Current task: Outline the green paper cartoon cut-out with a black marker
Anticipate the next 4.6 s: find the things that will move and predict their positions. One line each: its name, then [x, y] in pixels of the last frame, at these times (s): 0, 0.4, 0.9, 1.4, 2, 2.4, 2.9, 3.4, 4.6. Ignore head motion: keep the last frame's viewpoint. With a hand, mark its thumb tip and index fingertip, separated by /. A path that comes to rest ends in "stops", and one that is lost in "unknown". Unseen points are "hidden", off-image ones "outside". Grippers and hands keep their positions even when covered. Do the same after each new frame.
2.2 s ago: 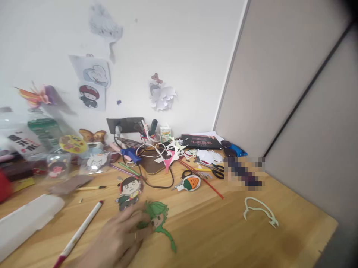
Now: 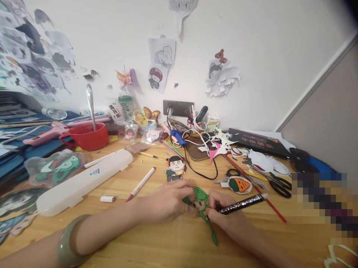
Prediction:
left hand: [191, 209]/[199, 215] [190, 209]/[200, 215] [191, 209]/[200, 215] [192, 211]/[200, 216] [194, 208]/[199, 215] [196, 207]/[198, 211] [196, 208]/[201, 210] [193, 209]/[206, 214] [185, 203]/[205, 211]

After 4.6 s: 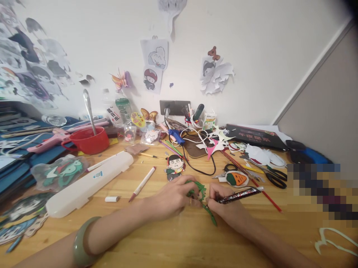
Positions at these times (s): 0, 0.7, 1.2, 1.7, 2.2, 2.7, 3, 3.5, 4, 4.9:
black marker: [238, 195] [237, 197] [235, 200] [240, 195] [238, 196] [238, 196] [239, 195] [242, 187] [240, 191] [241, 198]
left hand: [185, 198]/[204, 205] [189, 199]/[204, 206] [197, 204]/[206, 207] [194, 202]/[206, 207] [196, 204]/[207, 207] [196, 204]/[206, 207] [197, 204]/[206, 207] [191, 196]/[204, 202] [195, 203]/[205, 208] [196, 201]/[207, 208]
right hand: [209, 200]/[216, 203] [209, 201]/[216, 203] [211, 204]/[217, 204] [212, 199]/[219, 203] [210, 201]/[216, 204] [211, 203]/[218, 206] [212, 202]/[219, 204] [214, 187]/[224, 196] [212, 197]/[221, 201] [211, 202]/[220, 206]

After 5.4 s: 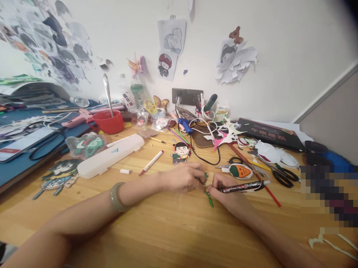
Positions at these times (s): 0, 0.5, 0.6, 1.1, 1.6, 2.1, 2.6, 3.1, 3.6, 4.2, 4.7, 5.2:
green-haired paper cartoon cut-out: [205, 179] [204, 179] [204, 178] [204, 179] [204, 178] [204, 178] [204, 178] [196, 179] [196, 179] [195, 180] [199, 184] [199, 185]
black marker: [241, 188] [241, 187] [241, 187] [241, 187] [241, 187] [242, 187] [243, 185] [251, 187] [249, 182] [250, 185] [251, 188] [244, 191]
left hand: [197, 183]/[206, 191] [198, 184]/[204, 192] [198, 185]/[205, 192] [198, 185]/[205, 192] [197, 186]/[205, 192] [198, 184]/[206, 192] [197, 184]/[206, 193] [188, 163]/[192, 175] [189, 169]/[192, 179] [187, 171]/[193, 175] [196, 188]/[203, 188] [196, 186]/[204, 191]
right hand: [210, 187]/[218, 191] [211, 187]/[219, 191] [211, 187]/[219, 191] [210, 187]/[219, 191] [210, 187]/[219, 191] [211, 187]/[219, 192] [212, 186]/[221, 191] [213, 180]/[221, 183] [216, 175]/[224, 187] [216, 173]/[220, 179] [214, 184]/[224, 190] [210, 186]/[219, 192]

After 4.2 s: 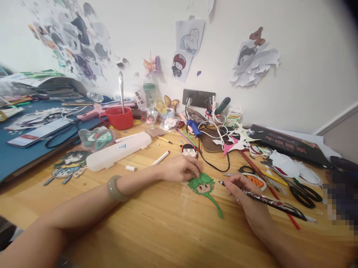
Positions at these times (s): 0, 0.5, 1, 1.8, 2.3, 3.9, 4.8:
green-haired paper cartoon cut-out: [202, 186] [206, 191] [206, 192] [208, 192] stops
black marker: [265, 200] [267, 204] [257, 206] [251, 207] [251, 206] [255, 201] [262, 206]
left hand: [193, 176]/[200, 181] [202, 195]/[211, 197] [203, 193]/[211, 200] [202, 192]/[211, 203] [201, 192]/[211, 203] [203, 191]/[215, 202] [203, 195]/[215, 203]
right hand: [226, 181]/[230, 188] [223, 193]/[234, 201] [218, 195]/[228, 203] [218, 200]/[227, 204] [219, 200]/[228, 204] [219, 194]/[231, 200] [220, 193]/[230, 197]

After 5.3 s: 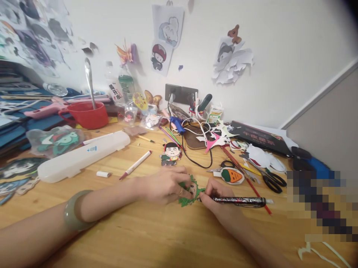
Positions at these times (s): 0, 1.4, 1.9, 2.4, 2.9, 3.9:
black marker: [237, 201] [238, 201] [244, 200] [240, 199] stops

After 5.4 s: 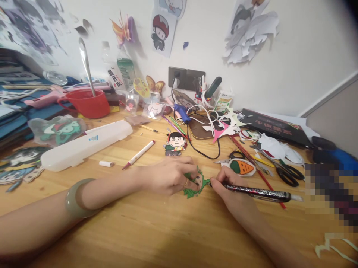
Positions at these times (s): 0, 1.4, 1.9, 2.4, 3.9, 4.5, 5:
black marker: [256, 192] [265, 191] [246, 194] [246, 195] [263, 191] [269, 189] [257, 195]
left hand: [189, 184]/[199, 190] [193, 191]/[201, 192] [193, 189]/[198, 196] [193, 190]/[198, 196] [191, 169]/[195, 180] [179, 150]/[185, 161] [182, 156]/[188, 159]
right hand: [212, 177]/[223, 187] [214, 181]/[225, 185] [203, 191]/[216, 197] [203, 192]/[216, 198] [213, 175]/[226, 186] [230, 163]/[223, 167] [228, 170]/[229, 170]

